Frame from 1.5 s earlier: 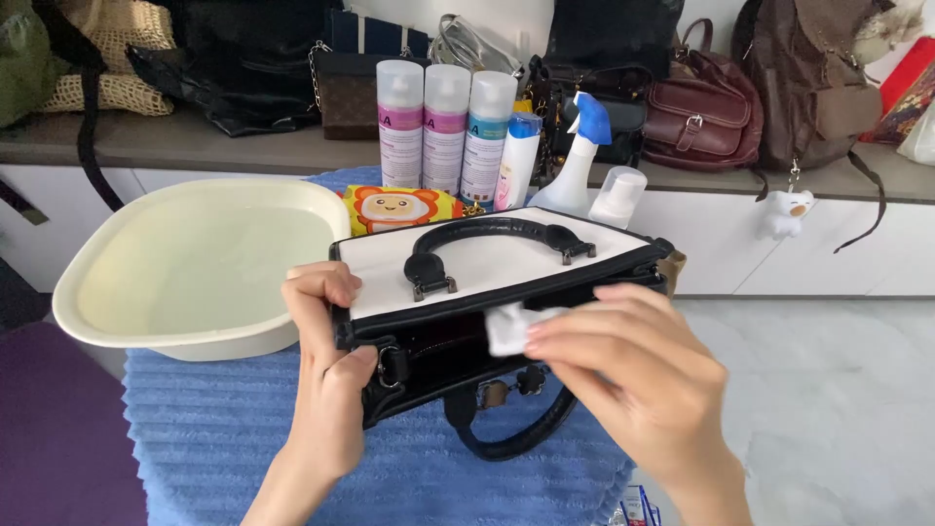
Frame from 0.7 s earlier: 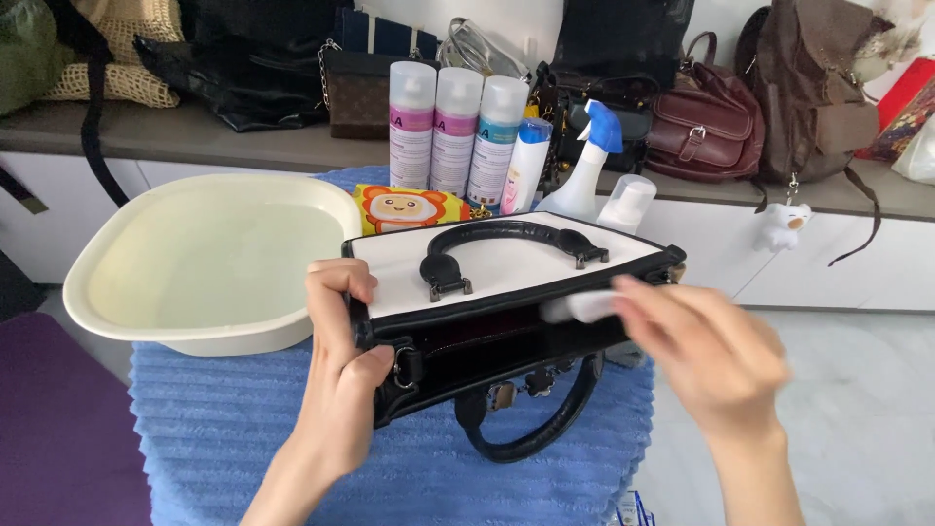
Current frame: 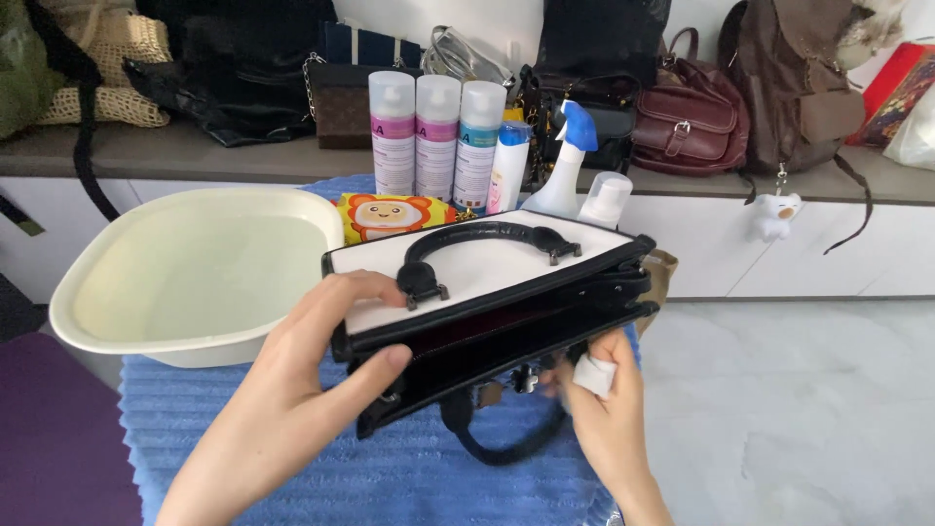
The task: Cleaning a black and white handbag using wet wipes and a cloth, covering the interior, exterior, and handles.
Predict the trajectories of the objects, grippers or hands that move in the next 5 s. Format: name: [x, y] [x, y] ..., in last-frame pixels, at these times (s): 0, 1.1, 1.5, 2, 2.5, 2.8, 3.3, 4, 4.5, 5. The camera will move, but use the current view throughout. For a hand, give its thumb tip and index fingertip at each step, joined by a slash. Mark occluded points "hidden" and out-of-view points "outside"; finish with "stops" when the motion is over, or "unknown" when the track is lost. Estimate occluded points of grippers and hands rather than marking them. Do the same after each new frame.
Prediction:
black and white handbag: [489, 319] [462, 261] [456, 263] [475, 284] [463, 295] [464, 306] [459, 302] [456, 291] [437, 294] [432, 295]
white wet wipe: [593, 374] [558, 259] [565, 309] [683, 343] [526, 318] [542, 326] [515, 395] [504, 421] [537, 238] [486, 366]
left hand: [399, 345]/[406, 315] [439, 431]/[369, 360] [462, 404]/[359, 311] [483, 313]/[507, 221] [481, 313]/[490, 228] [478, 320]/[488, 231] [453, 317]/[494, 238] [438, 269]/[453, 221] [426, 272]/[426, 225] [415, 265]/[424, 233]
right hand: [557, 360]/[589, 370] [537, 237]/[572, 249] [565, 278]/[586, 294] [700, 304]/[689, 315] [532, 387]/[552, 261] [524, 307]/[543, 306] [502, 377]/[512, 378] [487, 412]/[494, 416] [536, 227]/[541, 201] [471, 378]/[496, 390]

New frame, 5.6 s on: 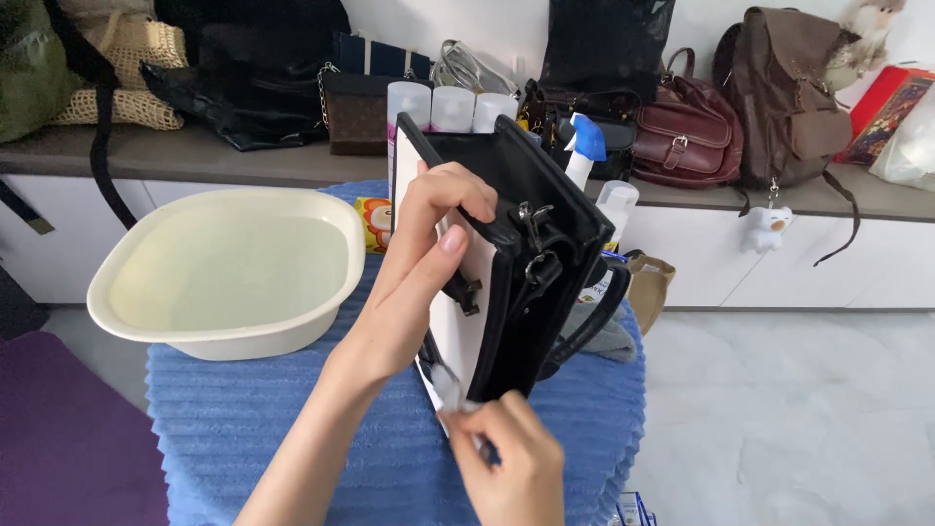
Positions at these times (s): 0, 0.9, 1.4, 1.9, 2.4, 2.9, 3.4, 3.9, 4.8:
black and white handbag: [494, 270] [489, 279] [456, 289] [516, 360] [494, 346] [501, 342] [542, 375] [552, 315] [528, 319]
white wet wipe: [449, 390] [586, 262] [542, 287] [545, 300] [756, 317] hidden hidden hidden [667, 164]
left hand: [456, 230]/[484, 225] [460, 347]/[424, 238] [371, 259]/[344, 193] [417, 300]/[413, 234] [386, 289]/[385, 234] [443, 293]/[456, 233] [512, 275]/[528, 234] [587, 204]/[637, 170] [496, 450]/[556, 415]
right hand: [444, 416]/[463, 439] [596, 259]/[582, 243] [560, 305]/[554, 291] [594, 318]/[543, 309] [757, 280]/[732, 309] [686, 247]/[623, 255] [653, 204]/[600, 235] [668, 153]/[617, 212] [619, 219]/[662, 174]

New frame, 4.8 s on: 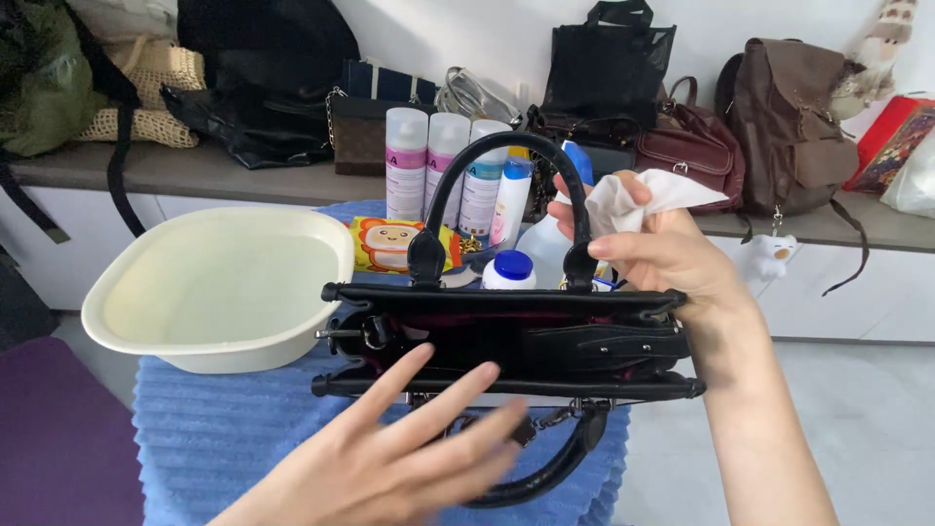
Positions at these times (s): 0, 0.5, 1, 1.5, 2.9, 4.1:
black and white handbag: [504, 348] [516, 321] [503, 316] [498, 311] [502, 307] [489, 297]
white wet wipe: [643, 199] [676, 214] [682, 218] [463, 239] [656, 290] [547, 362]
left hand: [457, 483]/[517, 450] [468, 320]/[438, 253] [470, 223]/[461, 189] [456, 203]/[441, 177] [451, 263]/[449, 178] [444, 244]/[430, 175]
right hand: [596, 252]/[639, 208] [601, 249]/[661, 221] [752, 209]/[681, 210] [451, 293]/[433, 268] [663, 290]/[688, 266] [551, 371]/[545, 366]

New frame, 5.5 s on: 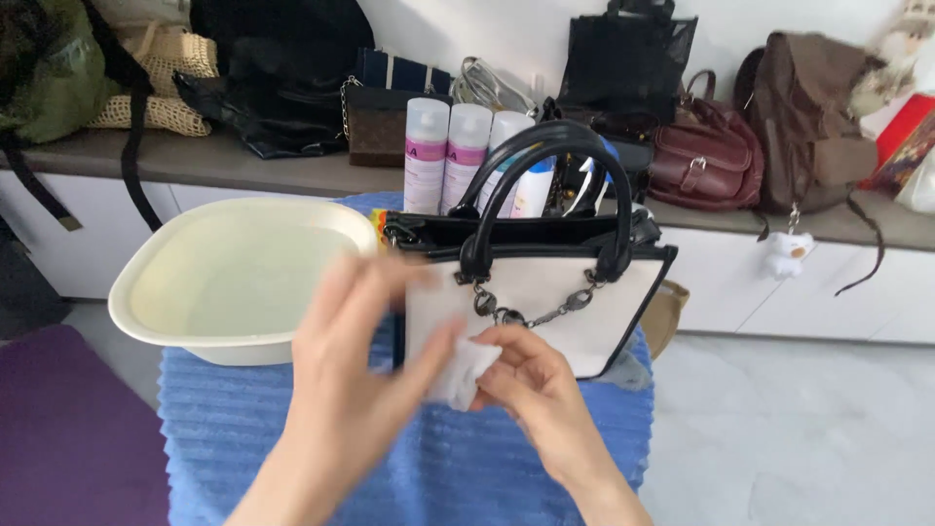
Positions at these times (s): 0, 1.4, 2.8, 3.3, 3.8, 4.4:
black and white handbag: [529, 295] [529, 295] [514, 364] [516, 384] [519, 389] [516, 397]
white wet wipe: [462, 368] [133, 324] [144, 326] stops
grey cleaning cloth: [628, 371] [628, 371] hidden hidden hidden [732, 336]
left hand: [447, 317]/[431, 278] [87, 347]/[103, 287] [383, 358]/[366, 310] [377, 360]/[361, 314] [381, 367]/[360, 322] [389, 376]/[359, 336]
right hand: [477, 367]/[469, 350] [511, 416]/[506, 408] [646, 324]/[637, 349] [690, 307]/[639, 306] [648, 345]/[644, 330] [737, 347]/[804, 345]

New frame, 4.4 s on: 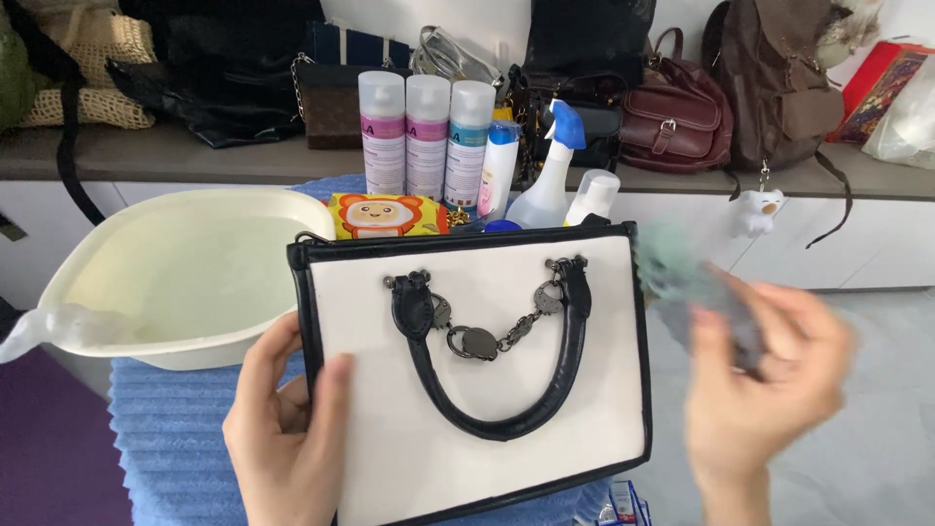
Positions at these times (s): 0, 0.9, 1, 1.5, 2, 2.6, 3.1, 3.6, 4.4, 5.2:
black and white handbag: [475, 373] [464, 367] [460, 365] [469, 364] [473, 358] [473, 353] [473, 350] [488, 359] [482, 358] [479, 358]
grey cleaning cloth: [695, 292] [601, 379] [593, 370] [564, 411] [411, 432] [542, 449] [385, 394] [310, 331] [393, 410] [435, 379]
left hand: [338, 361]/[303, 320] [354, 359]/[318, 312] [351, 354]/[321, 310] [330, 345]/[318, 303] [326, 342]/[321, 299] [314, 342]/[326, 299] [304, 346]/[320, 300] [254, 388]/[332, 362] [345, 362]/[338, 340] [341, 360]/[338, 330]
right hand: [704, 303]/[771, 296] [625, 417]/[619, 349] [598, 409]/[615, 334] [486, 444]/[537, 382] [368, 500]/[335, 460] [509, 502]/[506, 441] [348, 455]/[318, 378] [266, 385]/[275, 302] [400, 457]/[378, 398] [392, 461]/[419, 350]

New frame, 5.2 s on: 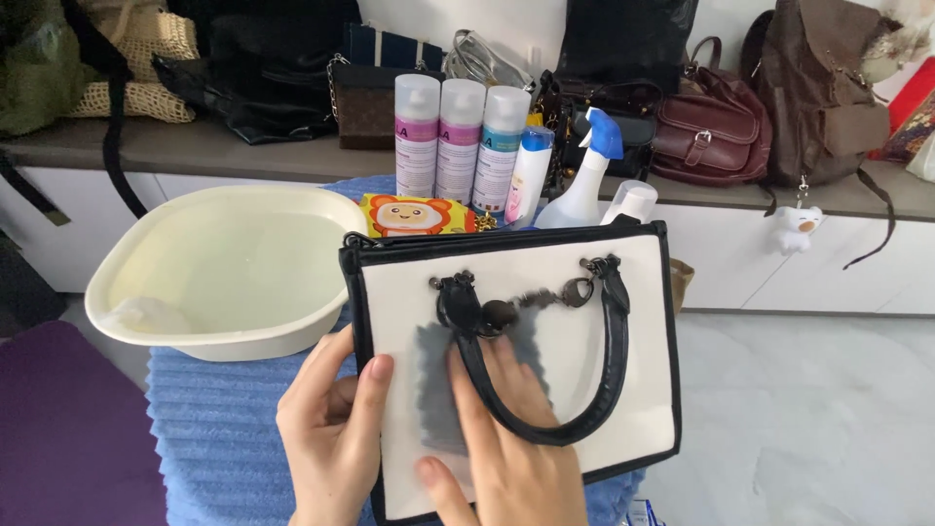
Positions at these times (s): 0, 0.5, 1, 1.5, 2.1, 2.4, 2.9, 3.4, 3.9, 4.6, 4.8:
black and white handbag: [514, 365] [520, 365] [515, 361] [520, 332] [524, 328] [527, 324] [510, 326] [514, 337] stops
grey cleaning cloth: [470, 383] [471, 426] [637, 354] [440, 382] [581, 414] [679, 342] [630, 246] [655, 211] [654, 251] [470, 235] [552, 272]
left hand: [380, 359]/[376, 329] [378, 362]/[378, 332] [380, 347]/[380, 317] [379, 291]/[382, 292] [390, 248]/[374, 289] [400, 242]/[377, 282] [378, 269]/[354, 304] [380, 279]/[352, 315] stops
right hand: [423, 462]/[456, 353] [471, 508]/[462, 414] [594, 411]/[626, 342] [435, 443]/[404, 378] [576, 476]/[558, 422] [691, 380]/[686, 324] [646, 277]/[634, 220] [657, 227]/[657, 219] [689, 264]/[670, 232] [501, 292]/[459, 256] [545, 296]/[534, 293]

